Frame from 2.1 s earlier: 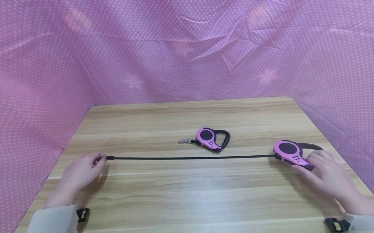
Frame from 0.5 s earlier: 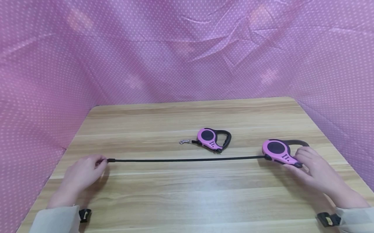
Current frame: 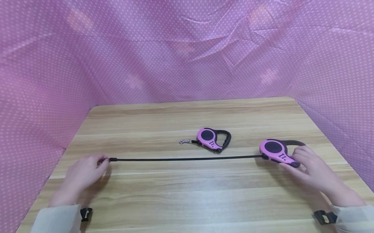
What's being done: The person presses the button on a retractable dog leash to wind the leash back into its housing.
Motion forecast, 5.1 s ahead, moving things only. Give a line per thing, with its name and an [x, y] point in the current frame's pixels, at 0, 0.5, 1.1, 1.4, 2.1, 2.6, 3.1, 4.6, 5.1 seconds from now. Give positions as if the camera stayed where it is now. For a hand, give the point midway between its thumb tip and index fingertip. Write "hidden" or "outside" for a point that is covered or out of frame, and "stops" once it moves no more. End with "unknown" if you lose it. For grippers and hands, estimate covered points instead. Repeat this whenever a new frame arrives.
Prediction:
pink and black retractable dog leash: [279, 152] [278, 154] [273, 155] [272, 154] [269, 154] [266, 153] [264, 153] [260, 153] [259, 154]
left hand: [107, 158] [108, 158] [113, 158] [114, 159] [117, 158] [118, 157] [120, 157] [125, 157] [127, 157]
right hand: [283, 167] [282, 167] [278, 168] [277, 167] [274, 167] [270, 166] [268, 166] [265, 166] [263, 167]

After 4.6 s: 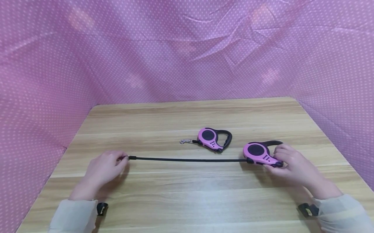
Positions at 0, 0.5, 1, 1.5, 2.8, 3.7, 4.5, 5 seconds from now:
pink and black retractable dog leash: [262, 153] [260, 154] [259, 154] [257, 155] [254, 155] [250, 157] [246, 157] [243, 157]
left hand: [126, 156] [127, 156] [130, 157] [131, 157] [137, 159] [143, 162] [146, 162] [149, 162]
right hand: [266, 167] [264, 168] [262, 167] [262, 167] [258, 167] [254, 169] [250, 169] [249, 169]

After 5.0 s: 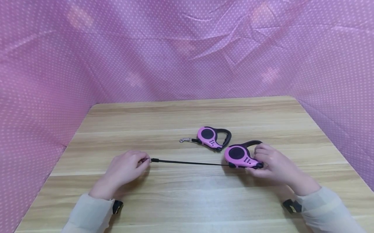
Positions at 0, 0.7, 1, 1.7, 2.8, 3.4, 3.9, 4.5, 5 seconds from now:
pink and black retractable dog leash: [243, 156] [239, 157] [237, 157] [234, 158] [231, 157] [230, 158] [229, 158] [226, 157] [223, 157]
left hand: [148, 161] [151, 161] [153, 161] [156, 161] [159, 162] [162, 163] [165, 165] [168, 165] [170, 166]
right hand: [248, 169] [244, 168] [243, 168] [240, 168] [236, 168] [235, 169] [234, 169] [232, 169] [229, 169]

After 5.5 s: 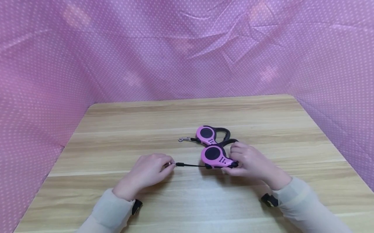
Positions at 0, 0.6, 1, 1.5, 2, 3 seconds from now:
pink and black retractable dog leash: [218, 156] [212, 156] [210, 156] [206, 157] [203, 157] [201, 161]
right hand: [224, 167] [219, 169] [215, 168] [211, 169] [208, 169] [206, 176]

